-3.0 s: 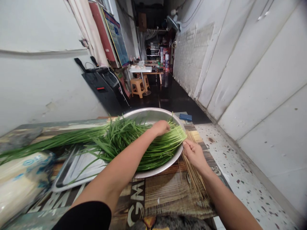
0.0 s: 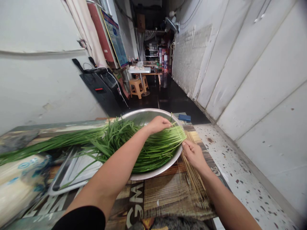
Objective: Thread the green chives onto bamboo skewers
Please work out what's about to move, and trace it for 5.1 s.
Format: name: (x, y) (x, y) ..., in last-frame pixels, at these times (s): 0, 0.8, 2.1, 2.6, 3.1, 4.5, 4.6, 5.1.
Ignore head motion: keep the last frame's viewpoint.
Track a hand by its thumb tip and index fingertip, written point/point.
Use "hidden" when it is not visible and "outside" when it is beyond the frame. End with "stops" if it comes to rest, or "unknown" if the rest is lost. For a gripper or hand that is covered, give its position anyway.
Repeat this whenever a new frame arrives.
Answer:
left hand: (171, 126)/(172, 126) (171, 126)/(172, 124) (165, 129)/(166, 129) (167, 124)/(168, 124) (172, 125)/(173, 124) (171, 126)/(173, 124) (171, 127)/(174, 125) (174, 126)/(175, 129)

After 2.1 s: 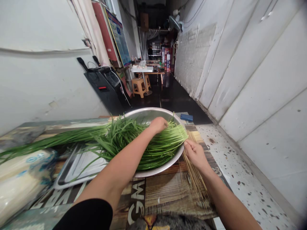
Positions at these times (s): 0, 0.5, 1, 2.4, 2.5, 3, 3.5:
left hand: (167, 128)/(168, 128) (169, 123)/(170, 124) (174, 124)/(175, 124) (173, 125)/(175, 123) (173, 126)/(176, 124) (176, 125)/(176, 128) unknown

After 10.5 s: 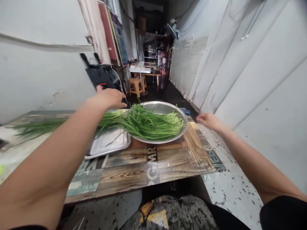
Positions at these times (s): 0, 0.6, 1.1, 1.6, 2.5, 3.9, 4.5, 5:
bamboo skewer: hidden hidden hidden (200, 139) (189, 116) stops
right hand: (196, 119)/(195, 120) (199, 139)/(199, 142) (197, 132)/(197, 136) (191, 123)/(192, 127) (184, 120)/(186, 126) stops

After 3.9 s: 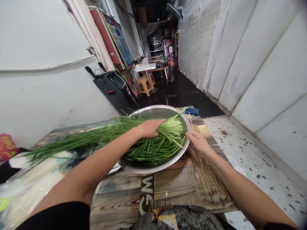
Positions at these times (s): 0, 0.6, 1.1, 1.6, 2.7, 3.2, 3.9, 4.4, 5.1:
bamboo skewer: (192, 125) (193, 124) (193, 124) (192, 126) (194, 115) (176, 122) (177, 123) stops
bunch of loose green chives: (149, 135) (147, 133) (149, 134) (146, 132) (142, 132) stops
left hand: (158, 134)/(165, 119) (160, 161)/(167, 131) (152, 128)/(158, 115) (171, 141)/(171, 119) (174, 121)/(176, 122) (167, 114)/(169, 113) (168, 117)/(170, 114) (169, 118)/(170, 115) (168, 118)/(172, 117)
right hand: (185, 133)/(191, 139) (186, 133)/(191, 139) (185, 133)/(192, 140) (185, 133)/(191, 140) (190, 124)/(186, 123) (177, 124)/(171, 119) (176, 126)/(172, 118) (177, 126)/(172, 119) (176, 125)/(172, 127)

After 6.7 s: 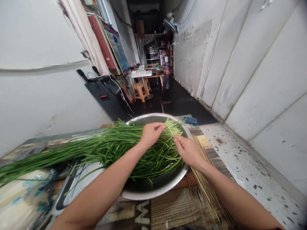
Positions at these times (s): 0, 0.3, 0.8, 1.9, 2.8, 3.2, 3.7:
left hand: (165, 126)/(166, 126) (165, 126)/(167, 127) (165, 127)/(167, 127) (169, 133)/(171, 134) (167, 125)/(168, 123) stops

